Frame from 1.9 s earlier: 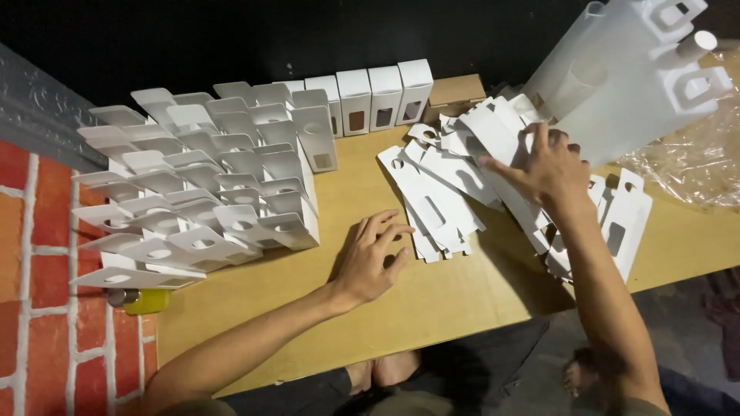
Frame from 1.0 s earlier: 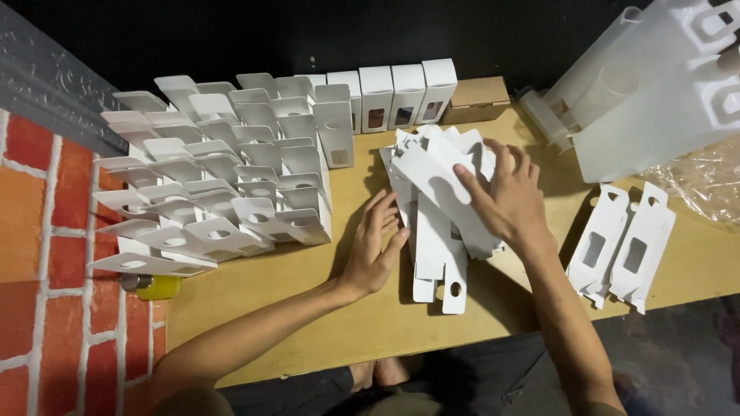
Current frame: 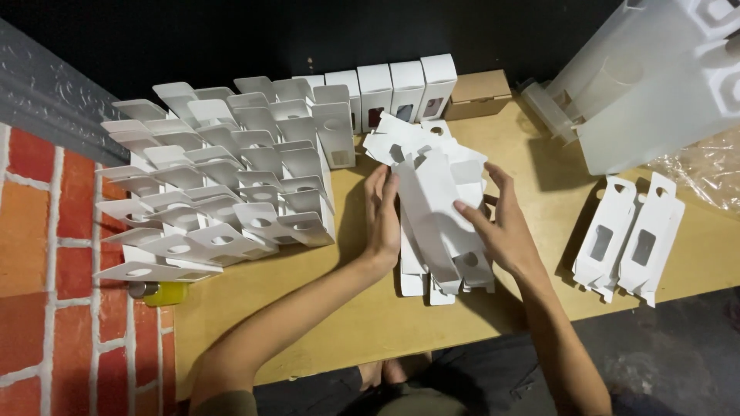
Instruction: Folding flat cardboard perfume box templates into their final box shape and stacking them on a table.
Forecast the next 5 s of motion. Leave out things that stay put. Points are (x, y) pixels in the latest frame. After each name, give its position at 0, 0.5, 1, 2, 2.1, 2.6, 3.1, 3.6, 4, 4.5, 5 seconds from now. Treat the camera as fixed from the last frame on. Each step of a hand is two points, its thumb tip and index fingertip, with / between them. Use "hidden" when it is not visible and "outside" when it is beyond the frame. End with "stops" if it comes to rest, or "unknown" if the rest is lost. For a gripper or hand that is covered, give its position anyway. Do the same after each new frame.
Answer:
stack of flat white box templates: (437, 210) (452, 219) (491, 198) (510, 198) (515, 199) (524, 198) (485, 204) (444, 209) (436, 209) (440, 206) (425, 206)
small bunch of flat white box templates: hidden hidden (417, 303) (417, 303) (419, 314) (528, 359) (449, 206) hidden hidden hidden hidden
left hand: (394, 173)/(382, 167) (408, 154)/(406, 159) (377, 148)/(370, 140) (441, 274)/(434, 216) (407, 311)/(439, 236) (438, 321)/(448, 300) (437, 226)/(419, 175) (436, 184)/(398, 170) (429, 186)/(389, 158) (456, 181)/(430, 179) (434, 183)/(409, 174)
right hand: (448, 203)/(484, 165) (459, 233)/(506, 200) (524, 192)/(572, 164) (536, 180)/(543, 170) (543, 174)/(550, 166) (557, 193)/(543, 183) (524, 184)/(538, 161) (451, 186)/(476, 163) (428, 195)/(477, 158) (446, 187)/(453, 169) (433, 189)/(455, 171)

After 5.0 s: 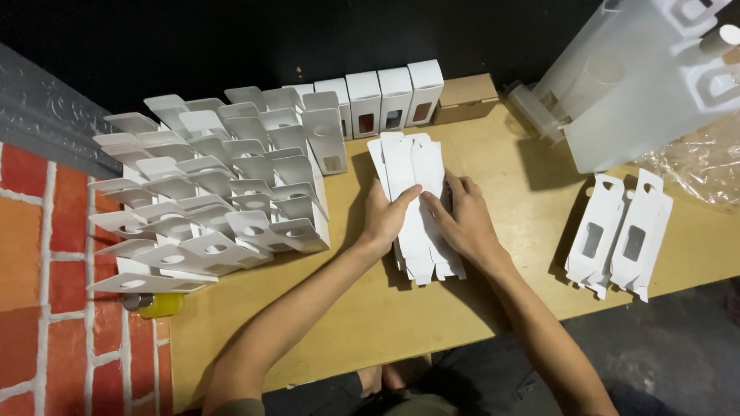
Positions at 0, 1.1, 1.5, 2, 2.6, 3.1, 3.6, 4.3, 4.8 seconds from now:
white windowed perfume box template: (595, 235) (558, 225) (534, 230) (513, 234) (499, 253) stops
white windowed perfume box template: (641, 235) (641, 235) (641, 235) (641, 235) (634, 227) (578, 205) (572, 206) (451, 203) (431, 197)
right hand: (423, 191)/(445, 172) (511, 170)/(554, 161) (510, 183)/(544, 185) (520, 177)/(556, 178) (562, 178)/(600, 182) (500, 198)/(523, 182) (536, 215)/(552, 181) (441, 241)/(449, 213) (408, 228)/(442, 188)

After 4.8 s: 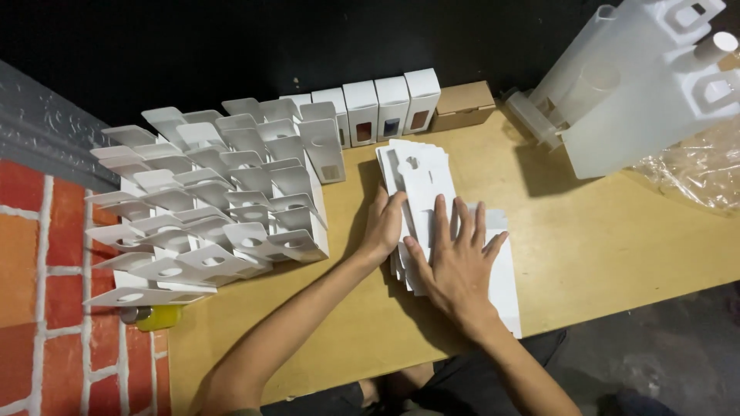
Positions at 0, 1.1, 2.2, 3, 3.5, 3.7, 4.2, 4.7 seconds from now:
stack of flat white box templates: (420, 216) (420, 219) (417, 213) (420, 201) (418, 199) (418, 200) (427, 202) (436, 204)
white windowed perfume box template: (497, 277) (513, 252) (416, 203) (421, 187) (421, 187) (422, 187) (431, 190) (445, 196)
left hand: (410, 191)/(394, 180) (421, 201)/(401, 184) (420, 205)/(393, 170) (414, 191)/(392, 174) (409, 193)/(391, 180) (409, 196)/(391, 182) (417, 200)/(391, 179) (404, 198)/(388, 166)
right hand: (406, 238)/(439, 198) (494, 237)/(544, 201) (410, 175)/(418, 177) (416, 173)/(428, 170) (410, 181)/(430, 168) (409, 183)/(428, 166) (411, 183)/(452, 152) (429, 186)/(457, 158)

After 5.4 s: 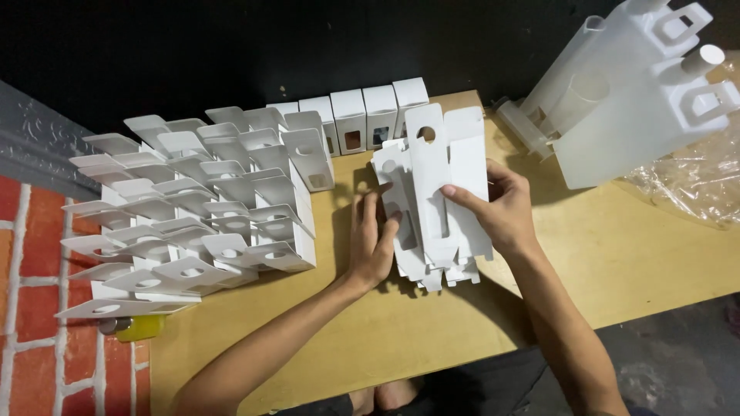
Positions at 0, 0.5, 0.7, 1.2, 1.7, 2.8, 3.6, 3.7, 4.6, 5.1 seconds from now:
stack of flat white box templates: (423, 225) (423, 219) (426, 225) (426, 225) (420, 219) (462, 198) stops
white windowed perfume box template: (449, 185) (465, 186) (421, 206) (438, 196) (455, 206) (417, 198) (381, 230) (387, 238) (401, 257) (388, 248)
left hand: (395, 212)/(389, 186) (423, 227)/(402, 177) (426, 253)/(408, 189) (422, 231)/(411, 184) (424, 239)/(415, 197) (434, 267)/(386, 200) (405, 256)/(371, 209) (401, 257)/(386, 212) (393, 278)/(390, 220) (371, 253)/(383, 224)
right hand: (439, 188)/(458, 170) (478, 172)/(471, 165) (423, 184)/(426, 177) (439, 175)/(438, 166) (470, 181)/(451, 163) (431, 194)/(433, 167) (406, 256)/(410, 222) (407, 251)/(412, 220) (404, 284)/(411, 268) (391, 280)/(404, 261)

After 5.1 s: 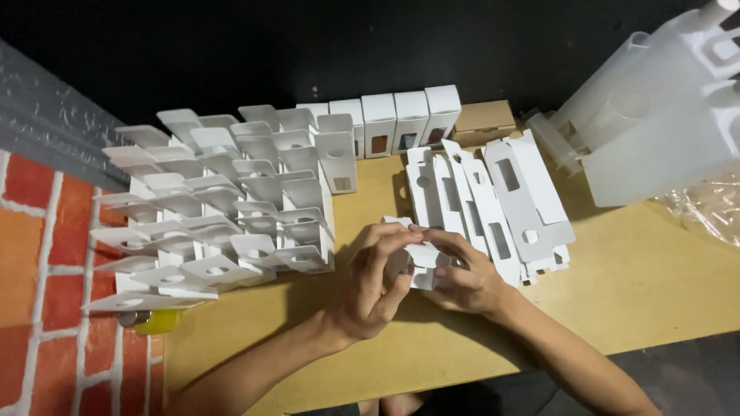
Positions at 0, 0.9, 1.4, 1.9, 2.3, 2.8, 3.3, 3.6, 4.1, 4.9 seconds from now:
left hand: (403, 264)/(419, 237) (399, 250)/(404, 248) (394, 263)/(408, 250) (403, 274)/(413, 257) (416, 271)/(431, 249) (412, 266)/(428, 252) stops
right hand: (417, 291)/(434, 274) (413, 284)/(408, 279) (409, 283)/(418, 272) (411, 292)/(422, 273) (427, 300)/(426, 269) (423, 294)/(422, 275) (419, 300)/(437, 269) (422, 299)/(425, 262) stops

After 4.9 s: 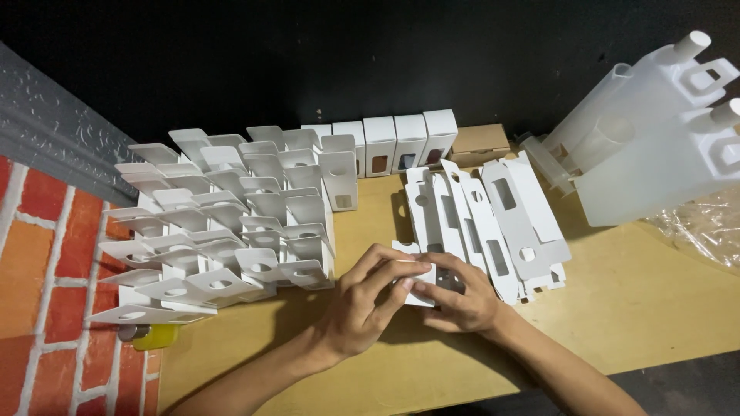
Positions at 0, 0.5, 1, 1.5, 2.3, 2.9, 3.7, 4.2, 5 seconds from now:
white windowed perfume box template: (417, 281) (414, 281) (413, 281) (415, 280) (415, 279) (418, 277) (419, 280) (416, 264) (435, 237)
left hand: (407, 281)/(425, 268) (411, 284)/(425, 274) (410, 286)/(422, 277) (415, 297)/(431, 269) (415, 297)/(430, 266) (422, 301)/(432, 266) (436, 313)/(422, 276) (436, 322)/(416, 294) (424, 309)/(427, 278)
right hand: (418, 315)/(422, 284) (417, 311)/(421, 286) (419, 319)/(419, 287) (415, 305)/(423, 279) (405, 296)/(414, 279) (415, 300)/(434, 280) (422, 316)/(431, 286) (418, 294)/(451, 242) (430, 256)/(441, 217)

